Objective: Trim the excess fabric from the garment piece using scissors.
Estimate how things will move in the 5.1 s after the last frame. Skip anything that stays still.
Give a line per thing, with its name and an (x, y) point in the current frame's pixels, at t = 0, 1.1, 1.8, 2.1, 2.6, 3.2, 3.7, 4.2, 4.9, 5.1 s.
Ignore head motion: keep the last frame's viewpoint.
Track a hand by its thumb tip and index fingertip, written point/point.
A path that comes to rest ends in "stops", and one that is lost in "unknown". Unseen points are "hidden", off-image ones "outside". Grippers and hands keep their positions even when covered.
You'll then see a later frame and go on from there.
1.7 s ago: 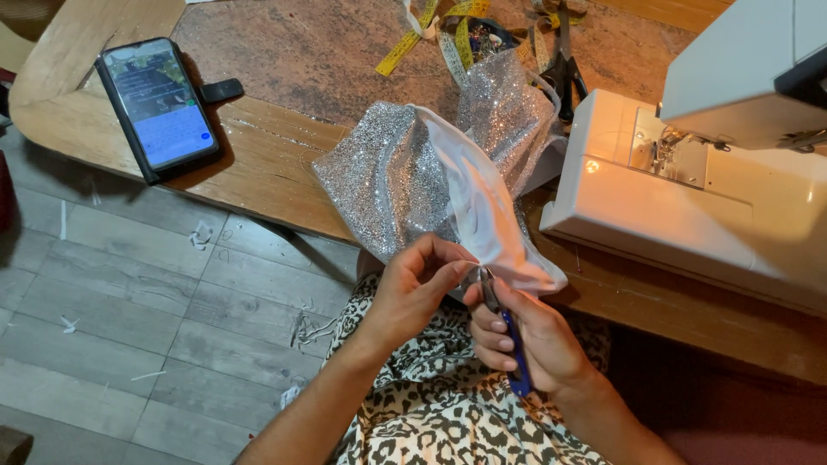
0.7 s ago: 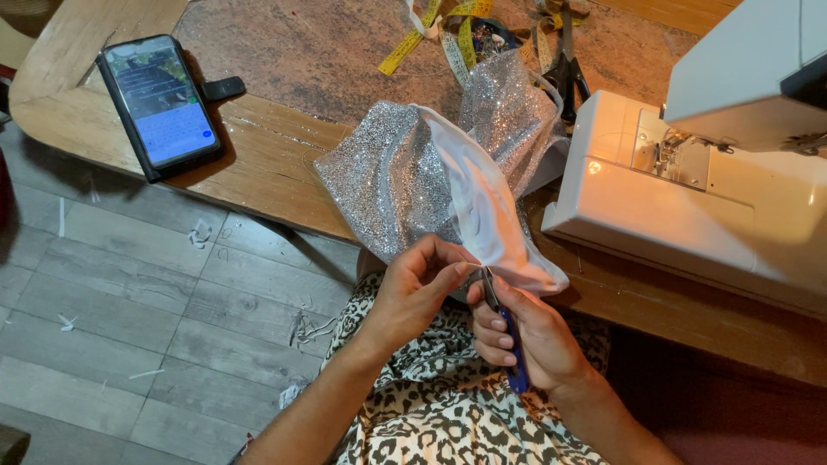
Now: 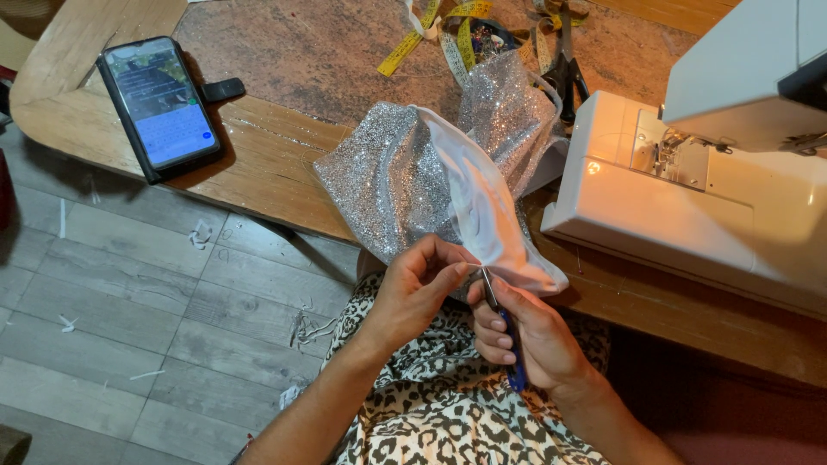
blue-handled thread snips: (508, 325) (507, 323) (521, 299) (543, 296) (494, 317) (495, 316) (498, 314) (516, 299) (521, 328) (500, 318)
left hand: (465, 263)/(466, 264) (465, 267)/(468, 268) (478, 254)/(470, 257) (465, 249)/(462, 258) (460, 249)/(464, 254) (460, 249)/(464, 254) (462, 254)/(460, 260) (467, 261)/(468, 240) (468, 255)/(468, 257) (466, 252)/(468, 256)
right hand: (495, 282)/(471, 300) (494, 279)/(480, 297) (498, 286)/(508, 282) (496, 298)/(516, 274) (488, 272)/(457, 293) (490, 271)/(462, 290) (488, 270)/(470, 288) (486, 288)/(498, 277) (519, 290)/(477, 299) (492, 270)/(458, 293)

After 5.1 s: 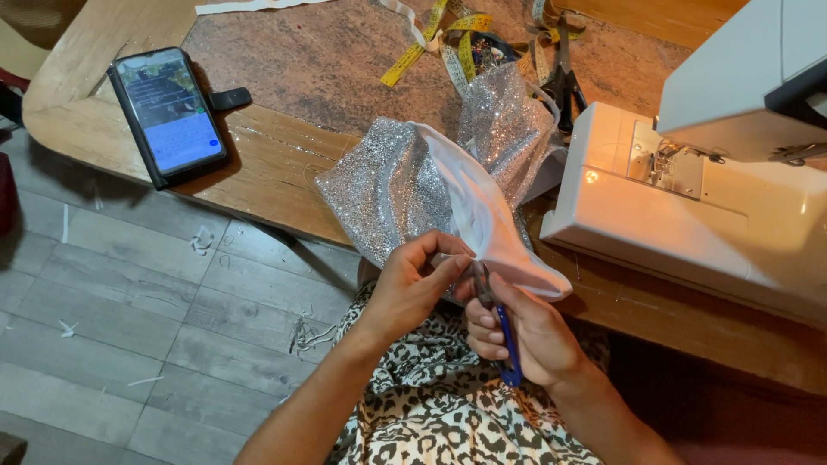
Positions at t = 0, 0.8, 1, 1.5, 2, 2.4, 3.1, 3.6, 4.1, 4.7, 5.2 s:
blue-handled thread snips: (500, 322) (499, 317) (499, 317) (499, 317) (500, 316) (499, 316) (500, 316) (500, 314) (515, 303) (550, 298) (498, 316)
right hand: (492, 274)/(459, 297) (492, 274)/(464, 295) (492, 273)/(465, 294) (492, 276)/(467, 295) (491, 275)/(466, 296) (489, 276)/(466, 294) (488, 275)/(471, 294) (490, 267)/(467, 289) (482, 298)/(499, 273) (523, 293)/(525, 268) (493, 274)/(465, 291)

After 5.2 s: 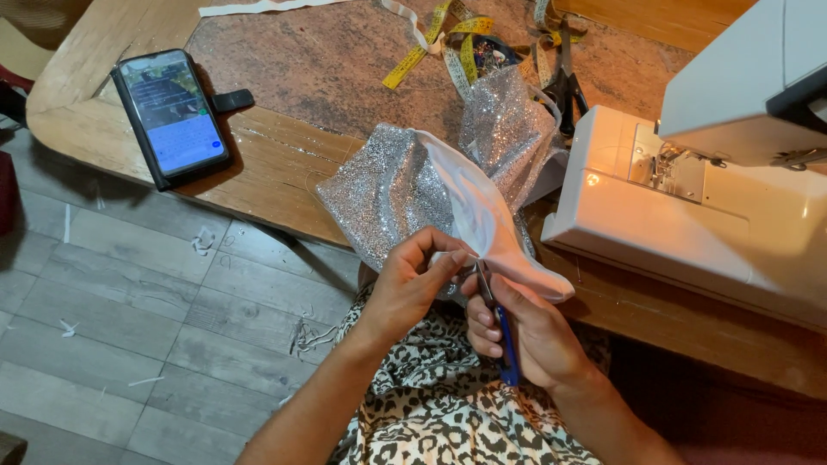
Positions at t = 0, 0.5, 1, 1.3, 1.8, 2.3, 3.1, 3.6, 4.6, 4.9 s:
blue-handled thread snips: (499, 319) (501, 319) (506, 317) (508, 317) (510, 315) (540, 298) (533, 303) (509, 328) (500, 320) (501, 317)
left hand: (462, 252)/(461, 257) (464, 253)/(464, 258) (468, 259)/(466, 262) (471, 262)/(470, 265) (476, 263)/(474, 267) (467, 255)/(463, 262) (481, 283)/(472, 241) (465, 268)/(464, 264) stops
right hand: (494, 277)/(466, 294) (495, 278)/(469, 292) (498, 277)/(470, 290) (496, 274)/(477, 289) (501, 268)/(481, 284) (491, 296)/(510, 274) (494, 292)/(511, 288) (505, 288)/(466, 306) (491, 278)/(470, 294) (491, 276)/(472, 298)

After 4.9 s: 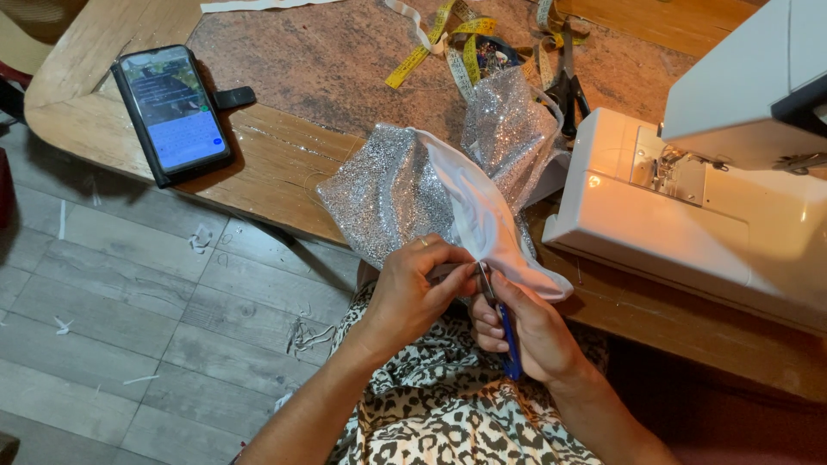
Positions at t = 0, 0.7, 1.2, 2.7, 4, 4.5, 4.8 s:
blue-handled thread snips: (503, 316) (537, 299) (521, 294) (502, 312) (504, 310) (531, 303) (519, 303)
right hand: (494, 276)/(474, 297) (486, 295)/(507, 279) (495, 276)/(505, 275) (495, 270)/(466, 289) (491, 264)/(470, 283) (478, 306)/(510, 276) (491, 296)/(509, 279)

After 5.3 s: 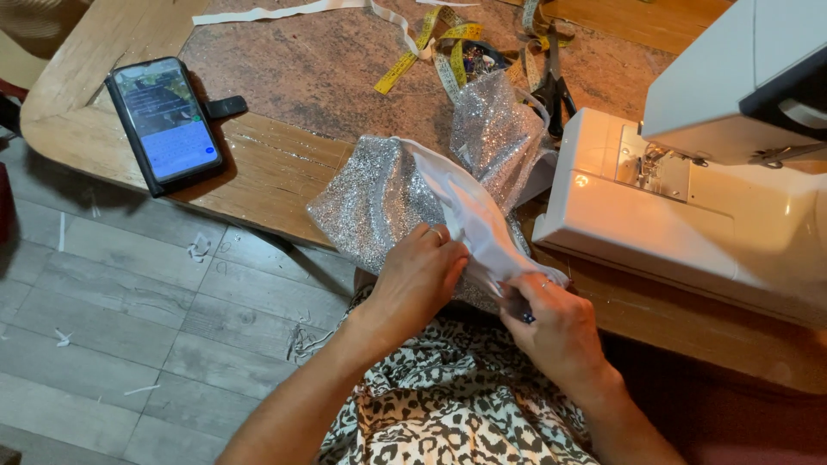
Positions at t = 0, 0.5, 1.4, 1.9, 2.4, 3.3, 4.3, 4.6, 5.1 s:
blue-handled thread snips: (523, 311) (594, 294) (517, 317) (518, 318) (517, 317) (517, 317) (526, 307) (530, 295) (561, 283)
silver sequin garment with white lining: (448, 200) (466, 209) (457, 204) stops
left hand: (464, 262)/(460, 260) (489, 259)/(488, 265) (484, 265)/(484, 265) (483, 265)/(483, 267) (482, 266)/(484, 269) (481, 266)/(483, 273) (483, 264)/(482, 264) (484, 262)/(481, 261) (474, 255)/(470, 258)
right hand: (503, 311)/(507, 289) (555, 300)/(578, 271) (510, 280)/(486, 297) (509, 281)/(487, 298) (508, 281)/(486, 298) (508, 281)/(486, 299) (520, 267)/(492, 283) (501, 279)/(508, 272) (531, 286)/(538, 260)

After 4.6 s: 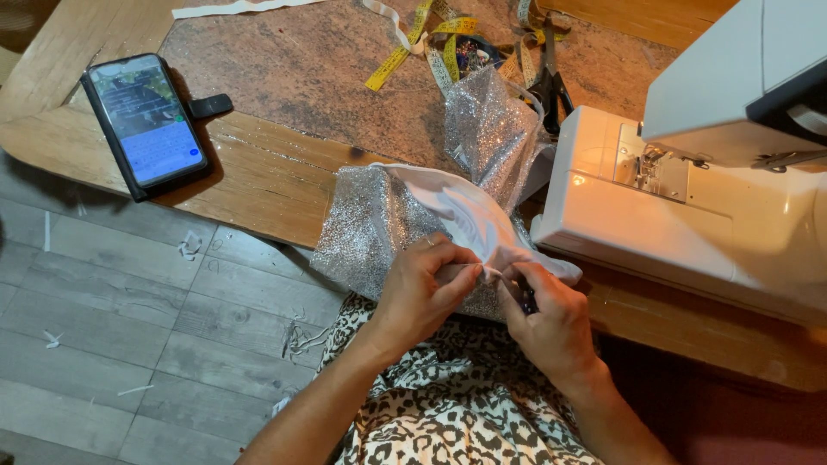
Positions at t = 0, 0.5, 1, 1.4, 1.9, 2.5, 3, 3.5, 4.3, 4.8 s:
blue-handled thread snips: (527, 298) (560, 286) (504, 313) (503, 313) (503, 314) (502, 313) (502, 313) (500, 311) (522, 304) (545, 285)
left hand: (481, 267)/(478, 265) (471, 259)/(466, 262) (471, 254)/(464, 256) (470, 256)/(460, 257) (469, 255)/(459, 257) (469, 254)/(459, 258) (468, 255)/(460, 258) (470, 261)/(467, 260) (466, 258)/(462, 256) (450, 236)/(447, 234)
right hand: (498, 282)/(505, 275) (529, 290)/(536, 262) (500, 274)/(466, 293) (498, 274)/(469, 293) (497, 275)/(471, 296) (497, 272)/(469, 293) (495, 272)/(468, 293) (490, 272)/(465, 289) (484, 302)/(484, 289) (521, 278)/(532, 258)

